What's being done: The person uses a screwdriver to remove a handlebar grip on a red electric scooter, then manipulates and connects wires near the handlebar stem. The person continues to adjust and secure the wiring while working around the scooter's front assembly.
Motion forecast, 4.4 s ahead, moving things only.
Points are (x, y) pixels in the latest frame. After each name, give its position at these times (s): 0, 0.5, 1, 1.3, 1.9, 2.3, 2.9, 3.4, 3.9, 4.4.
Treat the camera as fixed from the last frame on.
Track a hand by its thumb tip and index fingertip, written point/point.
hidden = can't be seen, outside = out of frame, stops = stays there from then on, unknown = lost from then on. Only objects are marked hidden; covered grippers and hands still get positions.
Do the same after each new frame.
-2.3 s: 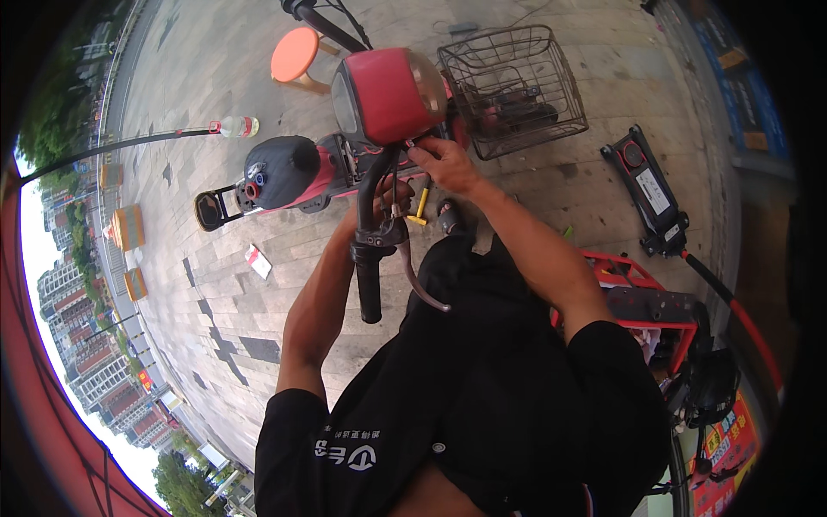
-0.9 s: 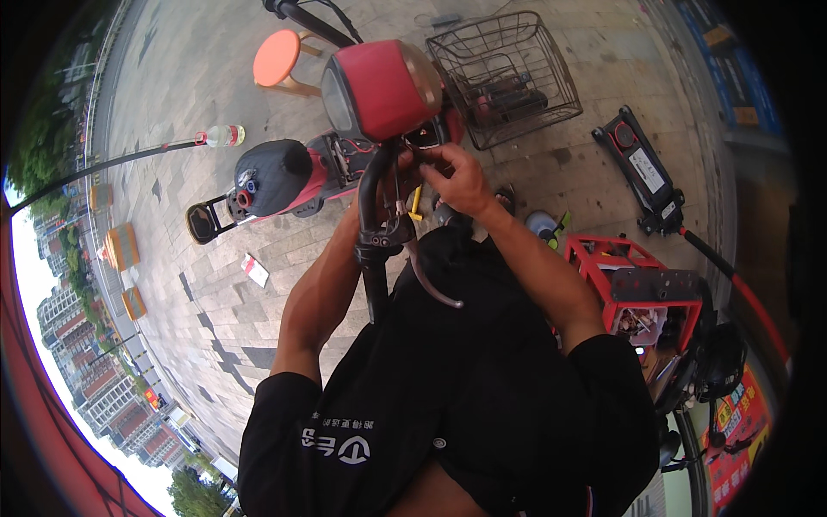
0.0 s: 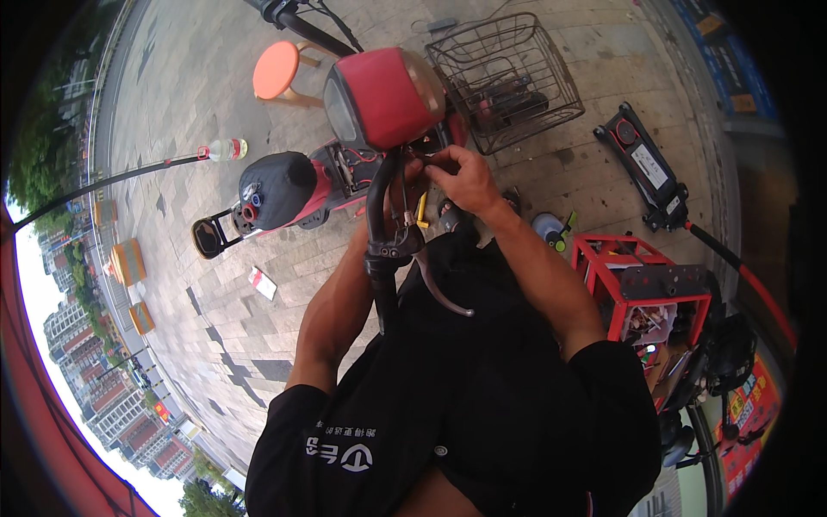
right hand: (427, 169)/(432, 164) (426, 169)/(432, 166) (426, 170)/(429, 165) (427, 167)/(427, 160) (421, 167)/(424, 162) (420, 169)/(430, 165) (422, 167)/(428, 165) (445, 168)/(442, 164) (441, 157)/(437, 156) (434, 139)/(434, 136)

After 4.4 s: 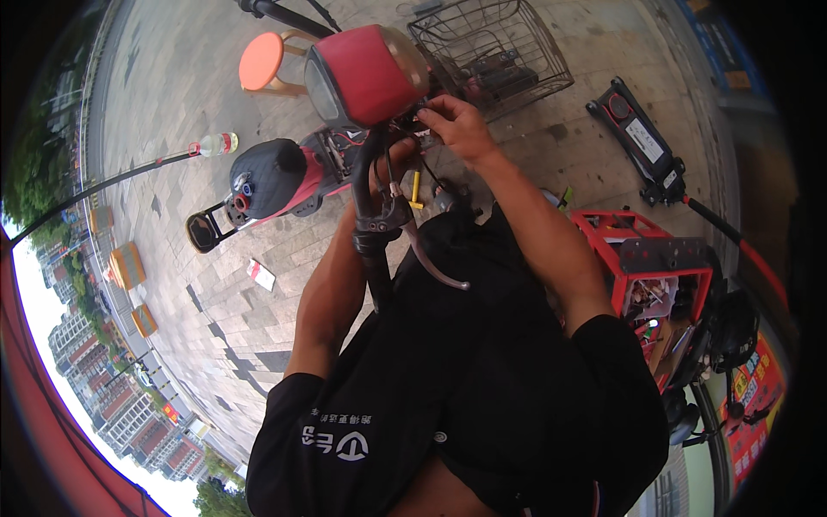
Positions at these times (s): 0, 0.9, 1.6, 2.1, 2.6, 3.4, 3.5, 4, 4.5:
black wiring cable with connectors: (416, 132) (409, 128) (409, 128) (409, 133) (430, 204) (431, 207) (425, 207) (411, 169) (417, 168)
left hand: (407, 142)/(411, 141) (401, 144)/(404, 133) (399, 145)/(399, 132) (396, 146)/(401, 139) (387, 145)/(393, 142) (391, 142)/(390, 138) (390, 143)/(388, 139) (388, 143)/(393, 138) (384, 142)/(396, 136)
right hand: (419, 114)/(419, 111) (415, 121)/(418, 107) (421, 116)/(416, 106) (416, 120)/(411, 108) (453, 192)/(439, 186) (466, 211)/(463, 204) (457, 207)/(454, 200) (407, 115)/(397, 117) (399, 121)/(393, 125)

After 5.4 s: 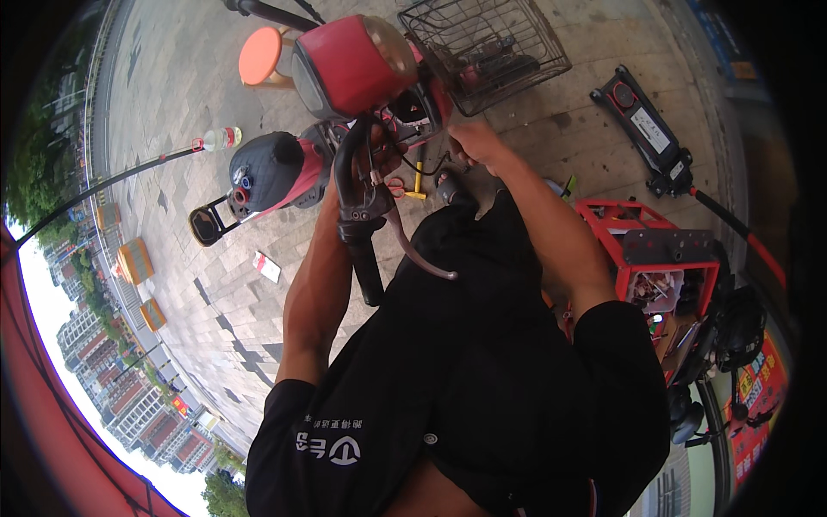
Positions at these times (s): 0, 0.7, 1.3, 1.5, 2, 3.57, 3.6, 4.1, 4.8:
black wiring cable with connectors: (424, 172) (411, 185) (436, 139) (427, 135) (417, 134) (413, 143) (412, 143) (421, 145) (424, 151)
left hand: (367, 132)/(380, 125) (360, 130)/(375, 127) (394, 154)/(396, 144) (393, 155)/(394, 143) (361, 148)/(392, 146) (379, 215)/(397, 211) (385, 215)/(403, 209) (424, 210)/(426, 189) (424, 214)/(422, 194)
right hand: (444, 128)/(445, 142) (433, 190)/(424, 177) (459, 130)/(451, 132) (443, 124)/(432, 126) (429, 120)/(418, 122) (441, 122)/(430, 126) (441, 122)/(430, 126) (446, 126)/(439, 131) (446, 130)/(441, 132)

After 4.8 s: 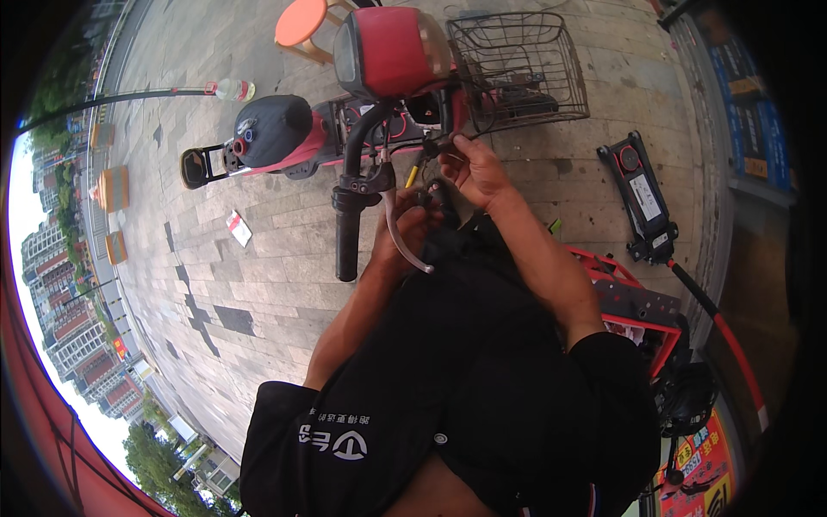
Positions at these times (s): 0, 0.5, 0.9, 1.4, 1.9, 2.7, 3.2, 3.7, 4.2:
black wiring cable with connectors: (433, 150) (442, 167) (445, 172) (454, 178) (463, 177) (466, 185) stops
left hand: (416, 207)/(419, 189) (429, 185)/(431, 180) (408, 203)/(412, 198) (401, 216)/(408, 209) (429, 219)/(442, 201) (455, 203)/(464, 197) (457, 202)/(459, 183) (459, 205)/(465, 187) (461, 201)/(466, 191)
right hand: (458, 138)/(453, 138) (449, 163)/(440, 161) (469, 136)/(457, 142) (509, 141)/(518, 133) (531, 142)/(531, 131) (482, 196)/(482, 188) (471, 203)/(466, 196) (470, 180)/(465, 179) (475, 182)/(476, 186)

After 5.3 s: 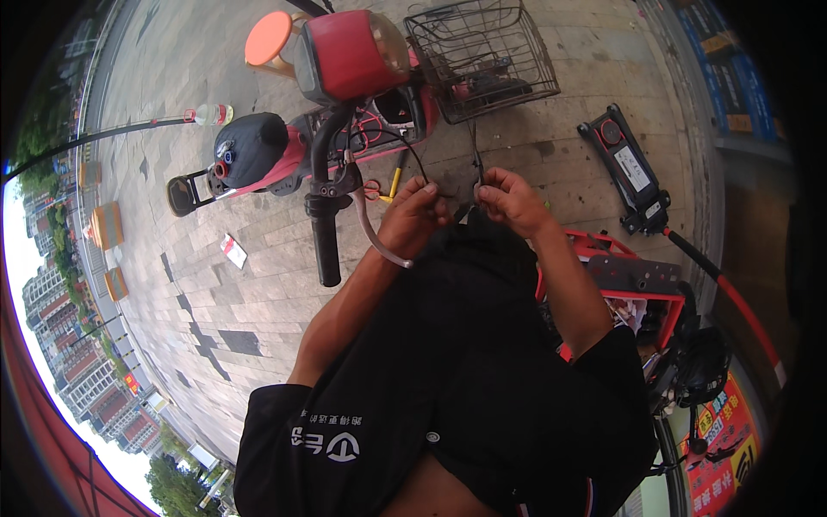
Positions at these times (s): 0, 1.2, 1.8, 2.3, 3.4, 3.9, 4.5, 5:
black wiring cable with connectors: (468, 196) (481, 152) (488, 173) (456, 182) (461, 166) (461, 192) (497, 116) (464, 117)
left hand: (433, 185)/(436, 186) (418, 257)/(424, 253) (448, 179)/(469, 153) (450, 194)/(450, 180) (443, 215)/(437, 202) (441, 194)/(452, 171) (455, 150)/(474, 154) (433, 145)/(447, 144)
right hand: (478, 191)/(479, 189) (498, 147)/(502, 141) (492, 177)/(497, 168) (466, 212)/(468, 202) (476, 126)/(459, 121) (464, 207)/(444, 195) (507, 94)/(494, 89) (482, 97)/(472, 94)

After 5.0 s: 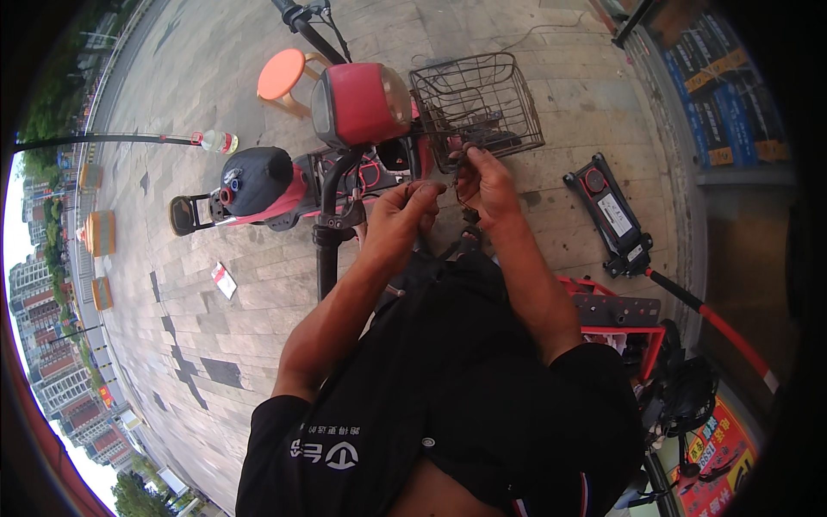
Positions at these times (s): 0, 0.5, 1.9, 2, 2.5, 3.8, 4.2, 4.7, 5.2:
black wiring cable with connectors: (457, 165) (437, 176) (436, 199) (436, 197) (439, 201) (452, 201) (452, 204) stops
left hand: (430, 188)/(441, 188) (422, 202)/(418, 195) (428, 200)/(428, 195) (429, 200)/(429, 196) (427, 197)/(428, 197) (446, 209)/(441, 200) (443, 211)/(442, 201) (444, 215)/(444, 206) (449, 218)/(448, 208)
right hand: (474, 148)/(466, 145) (462, 157)/(460, 155) (440, 204)/(440, 192) (440, 202)/(440, 190) (451, 197)/(450, 192) (467, 197)/(460, 190) (465, 200)/(467, 195) (471, 201)/(474, 192) (471, 206)/(474, 199)

